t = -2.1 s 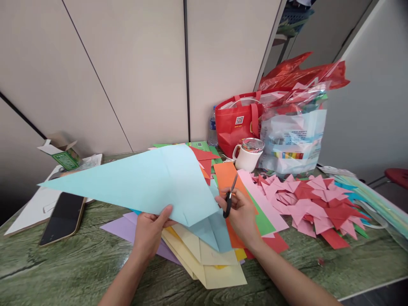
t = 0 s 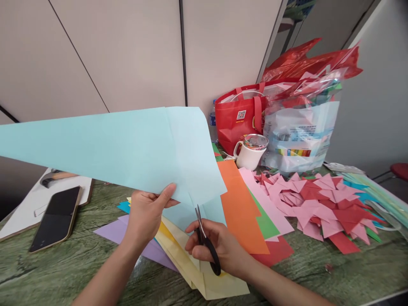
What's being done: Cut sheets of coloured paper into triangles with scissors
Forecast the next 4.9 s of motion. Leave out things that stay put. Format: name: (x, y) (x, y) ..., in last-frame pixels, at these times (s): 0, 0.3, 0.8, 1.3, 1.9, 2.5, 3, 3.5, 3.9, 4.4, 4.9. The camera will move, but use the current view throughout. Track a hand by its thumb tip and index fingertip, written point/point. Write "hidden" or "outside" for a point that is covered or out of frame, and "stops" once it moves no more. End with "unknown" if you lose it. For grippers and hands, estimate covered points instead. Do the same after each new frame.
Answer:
light blue folded paper sheet: (147, 151) (149, 154) (148, 156) (147, 157) (147, 157) (150, 160) (154, 162) (151, 161) (152, 162) (152, 161) (162, 165)
left hand: (178, 186)/(177, 191) (182, 190)/(181, 201) (183, 191)/(183, 196) (183, 191)/(183, 199) (183, 191)/(184, 202) (186, 193)/(187, 199) (187, 193)/(187, 203) (186, 193)/(183, 212) (187, 192)/(186, 209) (187, 193)/(186, 211) (193, 196)/(193, 210)
right hand: (191, 256)/(188, 237) (193, 252)/(189, 234) (193, 252)/(191, 233) (192, 249)/(192, 235) (191, 244)/(193, 236) (190, 246)/(193, 233) (191, 244)/(194, 233) (191, 242)/(195, 234) (192, 239)/(195, 235) (192, 237)/(194, 235) (192, 242)/(196, 229)

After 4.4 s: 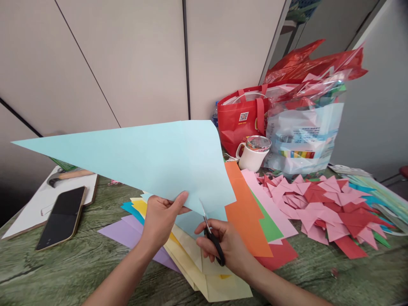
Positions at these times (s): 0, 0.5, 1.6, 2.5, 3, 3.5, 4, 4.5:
light blue folded paper sheet: (156, 162) (166, 166) (167, 166) (176, 171) (175, 171) (175, 171) (182, 176) (192, 178)
left hand: (190, 194)/(189, 212) (196, 197)/(196, 210) (196, 198)/(197, 206) (202, 203)/(203, 210) (201, 204)/(204, 208) (201, 204)/(204, 207) (199, 203)/(197, 193) (196, 200)/(195, 193)
right hand: (195, 238)/(197, 236) (195, 242)/(199, 230) (196, 237)/(201, 234) (198, 241)/(203, 225) (199, 237)/(204, 227) (198, 235)/(205, 231) stops

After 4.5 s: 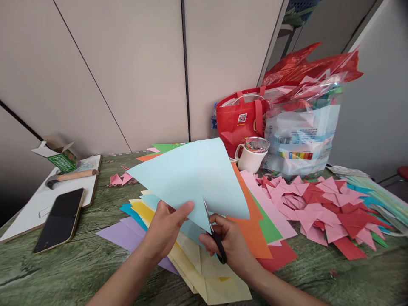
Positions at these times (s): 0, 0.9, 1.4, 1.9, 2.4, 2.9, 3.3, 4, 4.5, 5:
light blue folded paper sheet: (191, 179) (170, 174) (173, 175) (175, 178) (174, 178) (177, 179) (177, 179) (182, 183) stops
black-handled scissors: (214, 233) (215, 236) (219, 239) (220, 239) (220, 241) (221, 242) (221, 242) (221, 245) stops
left hand: (195, 201)/(194, 194) (191, 201)/(188, 204) (191, 202)/(187, 189) (192, 206)/(186, 189) (192, 207)/(187, 192) (192, 206)/(189, 192) (193, 206)/(188, 190) (196, 210)/(192, 194) stops
right hand: (198, 237)/(205, 232) (196, 242)/(199, 228) (196, 239)/(199, 228) (198, 240)/(198, 224) (198, 240)/(197, 226) (197, 238)/(199, 230) (198, 236)/(199, 229) (199, 237)/(204, 226) (199, 235)/(202, 222) (200, 237)/(204, 226)

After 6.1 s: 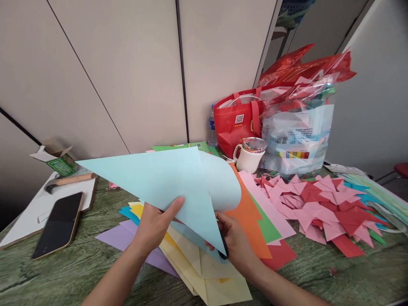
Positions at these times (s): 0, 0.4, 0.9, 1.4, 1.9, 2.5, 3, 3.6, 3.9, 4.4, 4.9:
light blue folded paper sheet: (178, 183) (182, 187) (182, 187) (182, 187) (181, 187) (189, 195) stops
black-handled scissors: (222, 241) (215, 201) (215, 199) (213, 197) (213, 195) (220, 197) (219, 198) (218, 197) (218, 196) hidden hidden
left hand: (181, 198)/(177, 184) (186, 202)/(180, 188) (185, 201)/(178, 186) (185, 201)/(181, 189) (186, 202)/(183, 190) (193, 206)/(187, 191) stops
right hand: (203, 228)/(203, 226) (199, 236)/(201, 216) (201, 235)/(202, 217) (199, 234)/(201, 218) (199, 233)/(201, 219) (201, 231)/(206, 211) (202, 232)/(205, 211) (202, 231)/(205, 212) (202, 231)/(205, 215) (203, 228)/(204, 216) (204, 226)/(204, 215)

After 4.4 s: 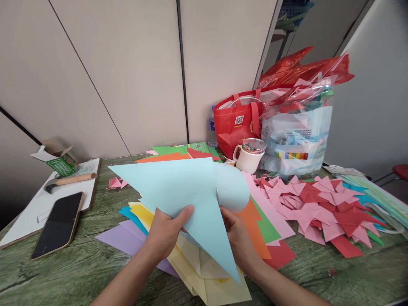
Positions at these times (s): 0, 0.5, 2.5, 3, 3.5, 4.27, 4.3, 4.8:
left hand: (193, 205)/(186, 191) (193, 205)/(186, 191) (179, 199)/(177, 187) (181, 200)/(181, 197) stops

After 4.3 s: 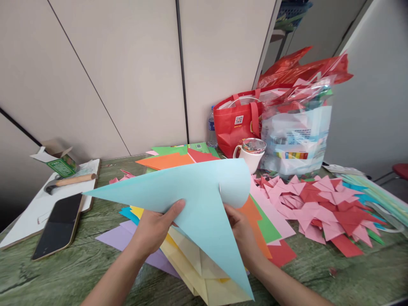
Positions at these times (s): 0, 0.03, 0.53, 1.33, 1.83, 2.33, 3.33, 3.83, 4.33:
light blue folded paper sheet: (193, 199) (193, 199) (192, 199) (199, 205) (185, 226) (183, 228) (183, 228) (183, 227) (186, 231)
black-handled scissors: (220, 190) (220, 190) (220, 189) (225, 190) (210, 203) (209, 205) (208, 205) (207, 203) (210, 202)
left hand: (182, 201)/(183, 198) (182, 201)/(183, 198) (181, 202)/(182, 197) (187, 205)/(187, 202) (174, 222)/(167, 204) (171, 226)/(163, 209) (172, 227)/(164, 207) (172, 226)/(162, 206) (175, 229)/(170, 211)
right hand: (206, 224)/(207, 212) (206, 224)/(207, 212) (209, 224)/(207, 212) (210, 220)/(210, 206) (201, 235)/(199, 221) (199, 242)/(198, 223) (202, 238)/(201, 229) (201, 238)/(199, 228) (203, 234)/(200, 221)

